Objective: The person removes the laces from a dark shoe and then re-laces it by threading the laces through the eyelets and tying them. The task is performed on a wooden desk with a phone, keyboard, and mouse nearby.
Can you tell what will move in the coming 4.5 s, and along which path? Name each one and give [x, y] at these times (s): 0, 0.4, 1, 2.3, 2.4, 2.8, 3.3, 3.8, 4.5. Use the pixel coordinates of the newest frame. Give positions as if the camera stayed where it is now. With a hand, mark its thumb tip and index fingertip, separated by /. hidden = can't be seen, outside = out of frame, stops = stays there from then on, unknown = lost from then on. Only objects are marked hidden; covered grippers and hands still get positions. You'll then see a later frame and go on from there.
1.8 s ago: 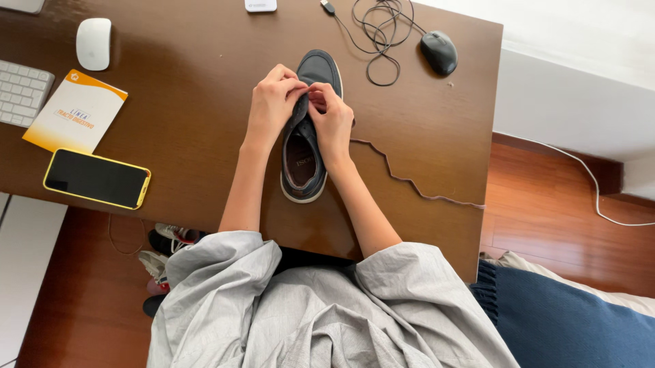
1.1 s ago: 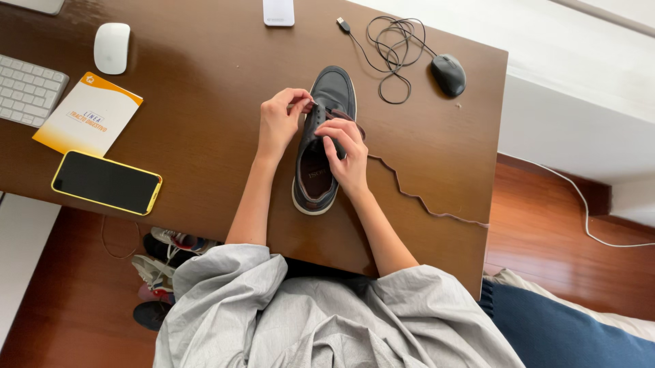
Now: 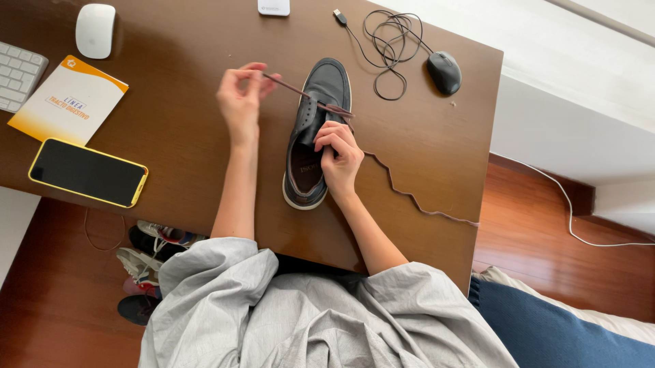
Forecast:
brown shoelace: [346, 116] [339, 113] [338, 112] [329, 108] [330, 109] [330, 108] [323, 107] stops
left hand: [255, 70]/[256, 75] [196, 73]/[188, 68] [299, 86]/[300, 86] [307, 94]/[297, 92] [307, 92]/[299, 93] [289, 79]/[292, 85] [235, 62]/[246, 71] [230, 66]/[231, 72] [296, 92]/[290, 95]
right hand: [326, 144]/[322, 148] [324, 145]/[321, 148] [326, 142]/[325, 126] [324, 141]/[322, 121] [325, 141]/[322, 122] [327, 142]/[324, 128] [331, 139]/[325, 133] [325, 140]/[322, 132] [347, 107]/[351, 103]

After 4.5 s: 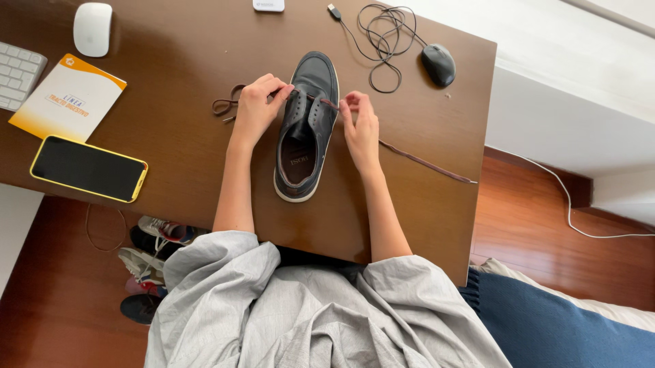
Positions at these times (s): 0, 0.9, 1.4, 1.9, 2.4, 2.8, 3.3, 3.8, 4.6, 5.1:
brown shoelace: [319, 99] [314, 98] [314, 96] [313, 94] [314, 91] [313, 88] [311, 89] [310, 85] [317, 91] [317, 97]
left hand: [291, 86]/[285, 90] [308, 95]/[305, 89] [310, 114]/[307, 94] [310, 114]/[309, 97] [314, 111]/[307, 88] [304, 89]/[306, 83] [300, 86]/[299, 87] [302, 79]/[296, 85] [286, 78]/[291, 83] [251, 68]/[264, 91]
right hand: [342, 101]/[345, 97] [317, 102]/[321, 97] [319, 99]/[320, 96] [317, 100]/[319, 95] [318, 98]/[317, 93] [319, 97]/[319, 94] [316, 93]/[318, 89] [317, 90]/[320, 83] [342, 93]/[338, 105] [366, 91]/[365, 113]

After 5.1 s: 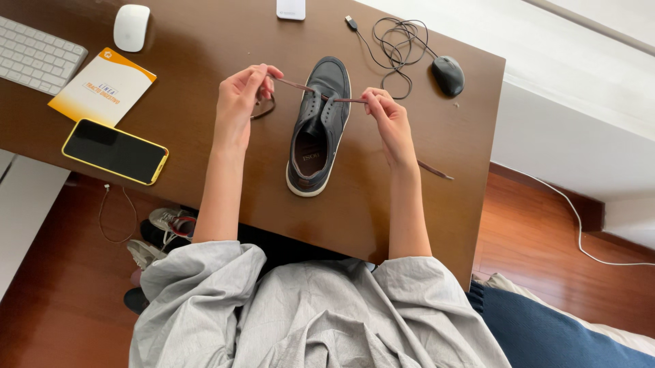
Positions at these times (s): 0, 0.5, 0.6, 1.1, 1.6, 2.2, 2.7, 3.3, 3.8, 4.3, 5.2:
dark gray shoe: [319, 127] [319, 127] [319, 127] [319, 127] [314, 125] [305, 106] [297, 112] [282, 107] [280, 101] [291, 107] [296, 113]
brown shoelace: [323, 97] [327, 131] [326, 150] [315, 189] [354, 180] [364, 180] [368, 160] [370, 165] [361, 154] [321, 159] [321, 121]
left hand: [262, 66]/[274, 88] [318, 138]/[317, 144] [319, 179]/[321, 180] [319, 271]/[323, 269] [318, 151]/[345, 131] [305, 98]/[310, 102] [313, 185]/[313, 160] [339, 159]/[335, 140] [336, 156]/[337, 135] [316, 149]/[319, 139] [322, 140]/[311, 114]
right hand: [371, 95]/[370, 116] [347, 139]/[344, 147] [338, 167]/[333, 169] [320, 244]/[310, 246] [378, 218]/[370, 232] [417, 224]/[404, 245] [454, 208]/[438, 227] [457, 221]/[445, 234] [474, 218]/[458, 225] [404, 170]/[406, 158] [295, 74]/[302, 84]

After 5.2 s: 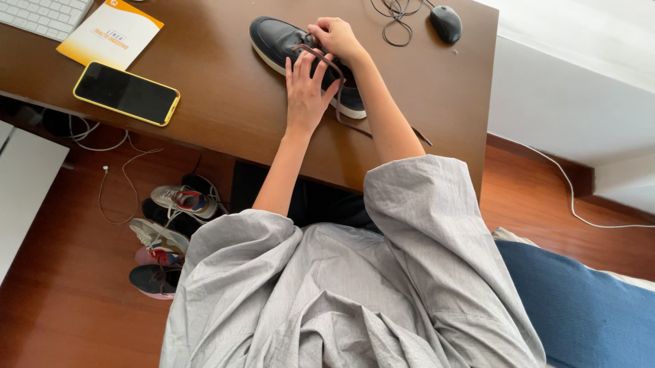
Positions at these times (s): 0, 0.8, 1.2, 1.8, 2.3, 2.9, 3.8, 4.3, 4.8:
dark gray shoe: [308, 66] [316, 66] [314, 67] [309, 63] [311, 64] [308, 66] [322, 70] [335, 70] [332, 69]
brown shoelace: [333, 74] [339, 71] [375, 65] [389, 87] [388, 96] [384, 96] [346, 96] [326, 83] [316, 65]
left hand: [340, 78]/[331, 49] [341, 78]/[331, 52] [340, 77]/[329, 52] [330, 75]/[321, 51] [329, 74]/[321, 50] [327, 75]/[319, 51] [322, 82]/[325, 60] [328, 72]/[305, 23] [323, 66]/[322, 21]
right hand: [308, 25]/[314, 37] [317, 52]/[325, 49] [387, 63]/[383, 82] [469, 128]/[459, 141] [469, 154]/[460, 159] [471, 157]/[463, 162] [430, 130]/[431, 120] [338, 37]/[342, 33] [348, 45]/[348, 42]

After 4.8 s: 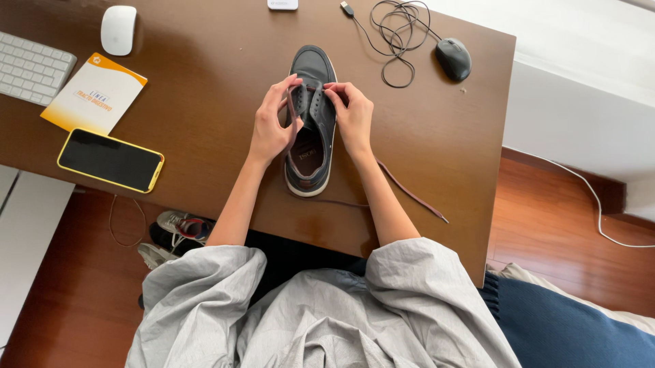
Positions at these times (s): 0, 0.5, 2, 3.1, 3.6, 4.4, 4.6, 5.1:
brown shoelace: [297, 110] [292, 111] [304, 99] [312, 79] [337, 104] [301, 93] [299, 94] [295, 93]
left hand: [300, 119]/[295, 75] [302, 116]/[298, 84] [280, 80]/[281, 78] [285, 82]/[289, 75] [311, 122]/[296, 66] [280, 102]/[278, 80] [278, 101]/[276, 79] [279, 101]/[281, 85]
right hand: [330, 91]/[330, 87] [330, 92]/[329, 90] [323, 97]/[327, 105] [454, 22]/[444, 10] [378, 42]/[367, 37] [309, 97]/[311, 91] [305, 97]/[309, 92] [301, 97]/[304, 97]

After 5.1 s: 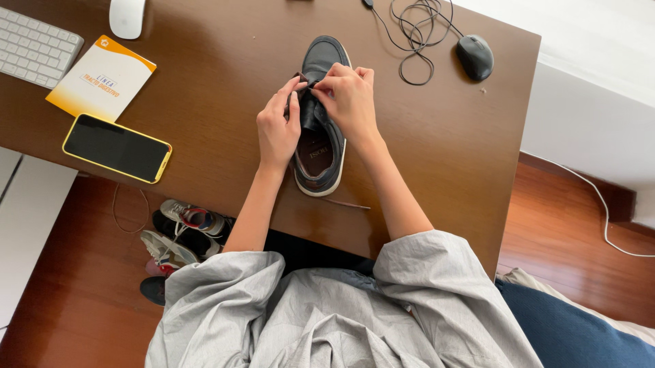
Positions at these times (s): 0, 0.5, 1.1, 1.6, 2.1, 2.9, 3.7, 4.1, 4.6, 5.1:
dark gray shoe: [321, 117] [323, 116] [321, 116] [316, 114] [282, 131] [276, 136] [279, 136] [278, 135] [273, 141] [231, 170]
brown shoelace: [309, 86] [310, 84] [308, 85] [294, 79] [239, 105] [255, 107] [255, 105] [254, 104] [240, 113] [215, 156]
left hand: [293, 94]/[296, 77] [297, 92]/[303, 82] [304, 95]/[306, 85] [308, 114]/[302, 87] [282, 129]/[264, 108] [253, 113]/[248, 108] [255, 109]/[249, 107] [255, 110]/[250, 107] [242, 119]/[240, 113] [120, 262]/[115, 256]
right hand: [315, 90]/[318, 91] [317, 89]/[321, 85] [319, 90]/[319, 82] [315, 87]/[312, 81] [278, 103]/[274, 97] [272, 106]/[268, 101] [271, 105]/[269, 101] [272, 106]/[270, 101] [271, 109]/[266, 99] [212, 252]/[182, 234]

